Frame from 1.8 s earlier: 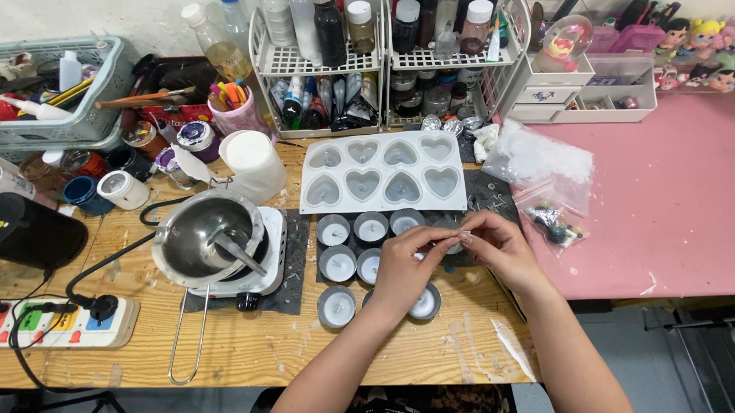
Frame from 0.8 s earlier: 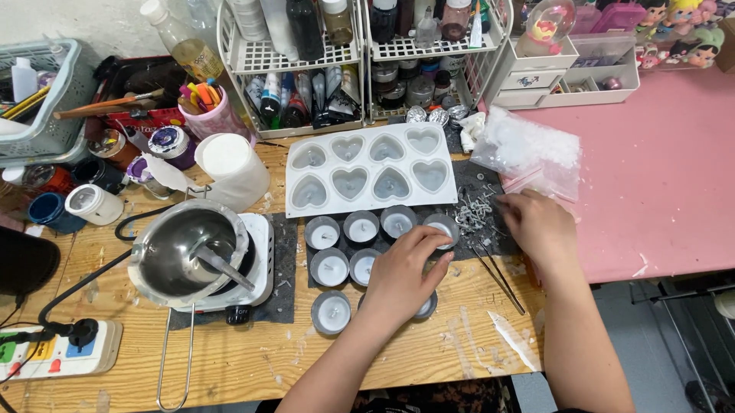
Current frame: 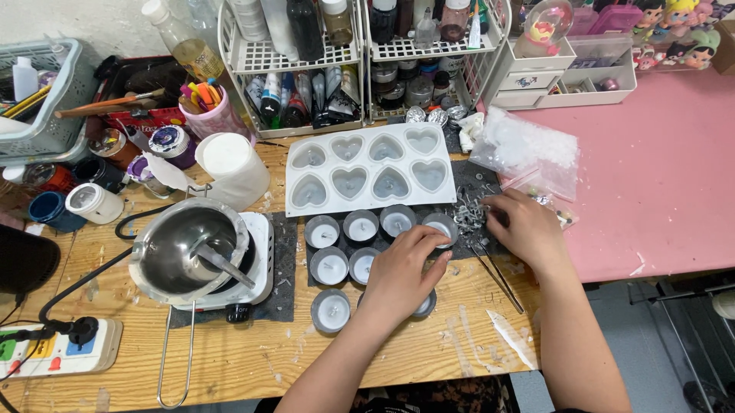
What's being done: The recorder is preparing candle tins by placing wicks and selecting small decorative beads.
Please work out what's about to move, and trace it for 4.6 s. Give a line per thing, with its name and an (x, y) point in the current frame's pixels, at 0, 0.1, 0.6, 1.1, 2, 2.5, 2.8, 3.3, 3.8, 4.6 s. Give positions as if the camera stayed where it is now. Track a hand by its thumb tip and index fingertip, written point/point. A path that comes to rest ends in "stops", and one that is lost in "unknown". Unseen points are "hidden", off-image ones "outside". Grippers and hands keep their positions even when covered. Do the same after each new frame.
short candle wick with metal tab: hidden (474, 208) (473, 199) (446, 229) (451, 152) (418, 134) (419, 136) (419, 135) (425, 132) (420, 136)
left hand: (448, 258)/(445, 244) (448, 259)/(445, 244) (445, 255)/(441, 238) (441, 243)/(442, 228) (441, 235)/(422, 195) (439, 239)/(424, 208) (440, 238)/(424, 208) (440, 237)/(424, 208) (440, 240)/(425, 211) (441, 241)/(428, 213)
right hand: (489, 217)/(486, 204) (483, 218)/(482, 206) (483, 200)/(482, 196) (458, 226)/(453, 225) (464, 157)/(461, 151) (422, 134)/(427, 130) (422, 138)/(425, 134) (422, 138)/(423, 133) (430, 130)/(432, 124) (423, 137)/(425, 134)

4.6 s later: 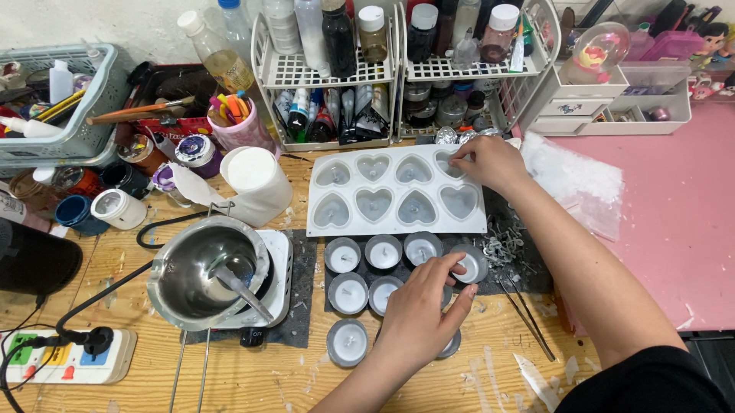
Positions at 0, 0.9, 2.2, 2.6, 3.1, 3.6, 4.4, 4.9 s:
short candle wick with metal tab: hidden hidden (530, 252) (526, 267) (507, 254) (521, 273) (468, 287) (445, 276)
left hand: (473, 293)/(460, 259) (474, 297)/(466, 270) (549, 299)/(506, 261) (521, 276)/(522, 263) (499, 263)/(503, 249) (518, 279)/(520, 264) (458, 296)/(462, 281) (432, 284)/(440, 267)
right hand: (454, 165)/(456, 161) (539, 224)/(541, 210) (537, 265)/(539, 248) (533, 277)/(535, 268) (535, 274)/(534, 260) (530, 283)/(533, 272) (483, 294)/(481, 286) (460, 279)/(458, 271)

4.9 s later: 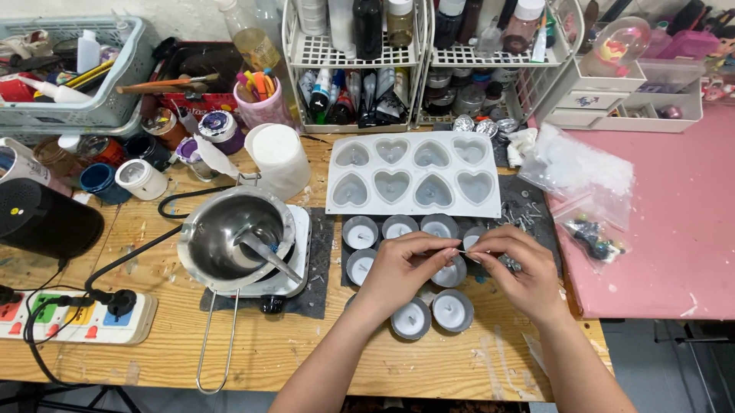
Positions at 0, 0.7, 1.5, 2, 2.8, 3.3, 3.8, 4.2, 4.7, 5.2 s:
short candle wick with metal tab: (463, 251) (462, 249) (478, 182) (470, 186) (471, 186) (474, 184) (494, 168) (472, 189) (471, 187) (476, 178)
left hand: (450, 258)/(458, 243) (449, 256)/(458, 241) (439, 240)/(441, 226) (438, 240)/(438, 227) (437, 240)/(438, 227) (437, 242)/(437, 227) (430, 235)/(429, 222) stops
right hand: (477, 255)/(475, 248) (473, 254)/(474, 245) (484, 182)/(487, 175) (478, 187)/(477, 182) (477, 189)/(477, 183) (479, 185)/(481, 178) (502, 174)/(502, 166) (476, 194)/(479, 186) (478, 193)/(478, 185) (482, 179)/(485, 174)

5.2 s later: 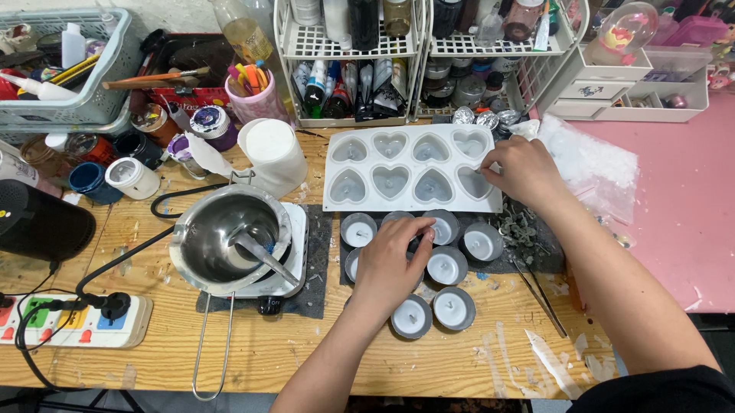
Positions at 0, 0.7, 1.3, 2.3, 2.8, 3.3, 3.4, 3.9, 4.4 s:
short candle wick with metal tab: (479, 173) (476, 168) (483, 191) (485, 199) (522, 212) hidden hidden hidden hidden
left hand: (433, 237)/(431, 223) (432, 238)/(430, 225) (433, 238)/(432, 225) (435, 244)/(433, 225) (447, 253)/(443, 229) (491, 282)/(493, 260) (508, 273)/(510, 252) (511, 227)/(507, 225) (530, 224)/(529, 218)
right hand: (485, 175)/(488, 170) (481, 165)/(488, 164) (490, 191)/(491, 184) (498, 205)/(497, 199) (530, 219)/(532, 213) (533, 244)/(534, 231) (526, 244)/(528, 230) (531, 238)/(536, 230) (542, 229)/(539, 220)

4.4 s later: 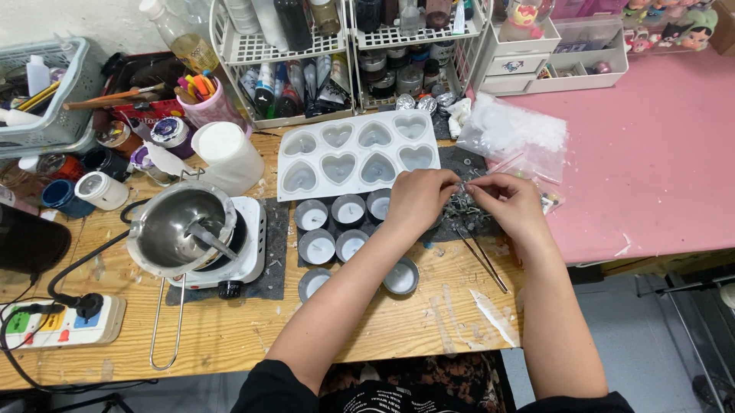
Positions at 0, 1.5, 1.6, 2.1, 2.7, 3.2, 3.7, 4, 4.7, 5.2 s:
small zip bag of beads: (536, 186) (536, 186) (536, 186) (536, 186) (536, 186) (536, 186) (536, 186) (536, 186) (511, 183) (460, 193)
short candle wick with metal tab: (463, 186) (402, 215) (398, 214) (391, 216) (407, 155) stops
left hand: (458, 189)/(457, 184) (398, 224)/(401, 209) (395, 226)/(398, 212) (393, 231)/(396, 216) (361, 210)/(361, 197) (359, 211)/(361, 198) (360, 211)/(360, 199) (359, 211)/(359, 199) (383, 224)/(383, 211) (406, 242)/(417, 237)
right hand: (471, 193)/(469, 185) (426, 222)/(424, 214) (424, 222)/(421, 213) (419, 225)/(420, 218) (425, 157)/(428, 151) (421, 161)/(422, 157) (420, 163)/(421, 158) (419, 161)/(421, 156) (495, 199)/(523, 178) (465, 201)/(469, 178)

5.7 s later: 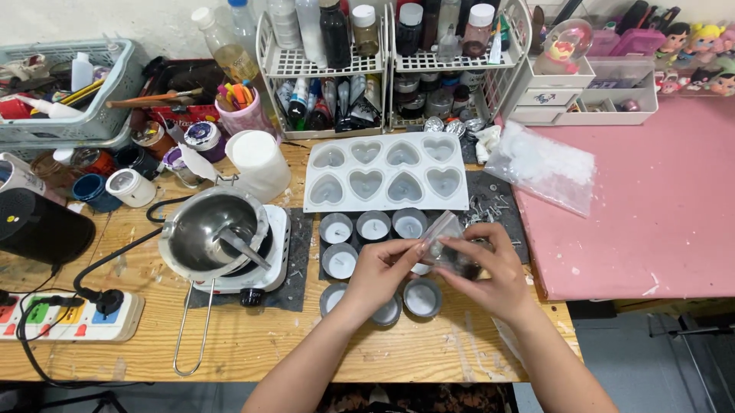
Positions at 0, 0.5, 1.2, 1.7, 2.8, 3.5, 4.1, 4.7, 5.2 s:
small zip bag of beads: (449, 247) (450, 245) (443, 225) (430, 203) (423, 209) (417, 222) (421, 226) (417, 226) (411, 221)
left hand: (420, 250)/(430, 244) (417, 235)/(422, 228) (419, 229)/(428, 226) (424, 233)/(425, 234) (428, 236)/(426, 238) (421, 236)/(421, 234) (427, 239)/(427, 235) (435, 242)/(429, 238) (430, 250)/(415, 249)
right hand: (445, 269)/(446, 240) (452, 267)/(447, 236) (455, 239)/(456, 209) (428, 247)/(443, 225) (432, 245)/(440, 226) (424, 247)/(435, 220) (431, 247)/(436, 223) (444, 241)/(433, 231) (441, 243)/(441, 234)

